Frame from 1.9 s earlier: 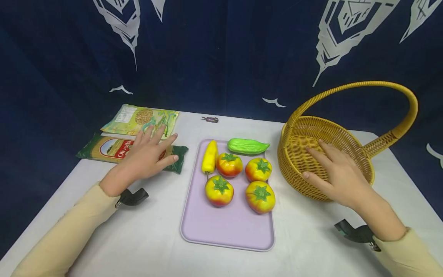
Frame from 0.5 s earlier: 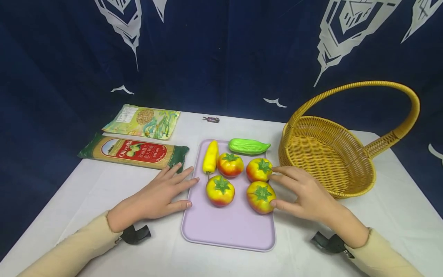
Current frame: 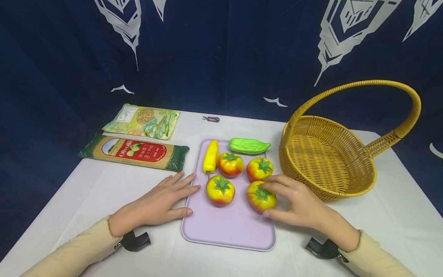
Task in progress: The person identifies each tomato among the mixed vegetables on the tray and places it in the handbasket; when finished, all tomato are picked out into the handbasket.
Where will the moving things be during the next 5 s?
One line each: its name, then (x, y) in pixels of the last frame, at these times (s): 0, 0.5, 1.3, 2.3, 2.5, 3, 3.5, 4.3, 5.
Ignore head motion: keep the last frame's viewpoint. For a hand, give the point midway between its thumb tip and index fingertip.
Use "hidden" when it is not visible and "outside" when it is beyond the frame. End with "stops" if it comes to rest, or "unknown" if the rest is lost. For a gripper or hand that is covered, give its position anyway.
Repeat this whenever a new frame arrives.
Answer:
yellow-red tomato: (261, 197) (260, 198) (256, 200) (256, 200) (259, 196) (280, 171) (298, 153) (307, 147) (304, 153)
right hand: (266, 201) (262, 203) (259, 206) (259, 205) (263, 201) (285, 176) (304, 155) (312, 146) (307, 151)

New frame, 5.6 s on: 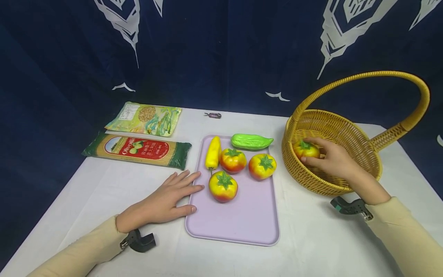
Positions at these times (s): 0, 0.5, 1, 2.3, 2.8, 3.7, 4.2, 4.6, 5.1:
right hand: (308, 149) (308, 149) (308, 151) (310, 146) (313, 142) (282, 158) (272, 162) (267, 164) (266, 166)

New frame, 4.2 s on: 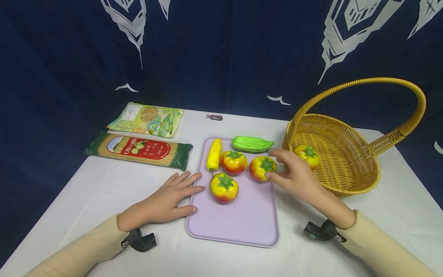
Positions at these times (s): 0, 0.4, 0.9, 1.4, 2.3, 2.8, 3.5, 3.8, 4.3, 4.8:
yellow-red tomato: (263, 168) (263, 169) (262, 170) (260, 176) (258, 176) (258, 176) (259, 176) (260, 173) (273, 163) (300, 152)
right hand: (272, 164) (268, 166) (267, 168) (262, 176) (258, 175) (258, 175) (259, 175) (262, 174) (275, 164) (302, 152)

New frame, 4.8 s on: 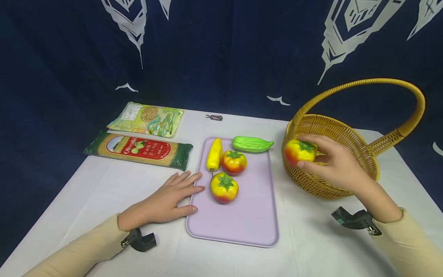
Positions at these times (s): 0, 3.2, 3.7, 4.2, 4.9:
yellow-red tomato: (300, 152) (331, 156) stops
right hand: (302, 152) (331, 152) (331, 152) (331, 151) (332, 148)

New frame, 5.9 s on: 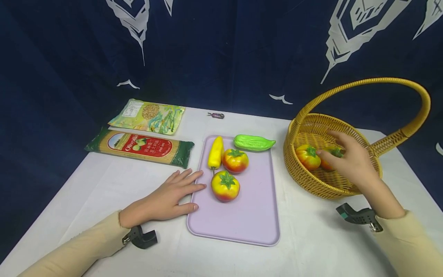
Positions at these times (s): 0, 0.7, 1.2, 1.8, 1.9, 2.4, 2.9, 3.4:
yellow-red tomato: (235, 161) (235, 161) (235, 161) (235, 160) (235, 160) (234, 160) (234, 160) (248, 153)
right hand: (326, 141) (286, 150) (258, 154) (237, 159) (236, 159) (236, 159) (236, 159) (251, 152)

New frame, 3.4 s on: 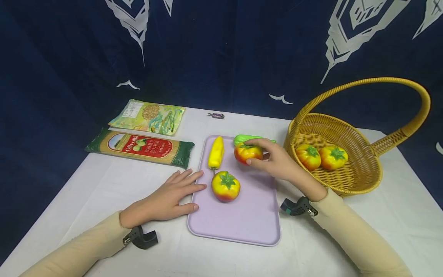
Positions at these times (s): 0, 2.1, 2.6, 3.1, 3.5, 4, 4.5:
yellow-red tomato: (248, 153) (332, 168) (331, 171) (325, 169) (318, 165) (313, 164) (313, 164)
right hand: (251, 152) (337, 166) (336, 171) (328, 169) (322, 165) (317, 165) (316, 166)

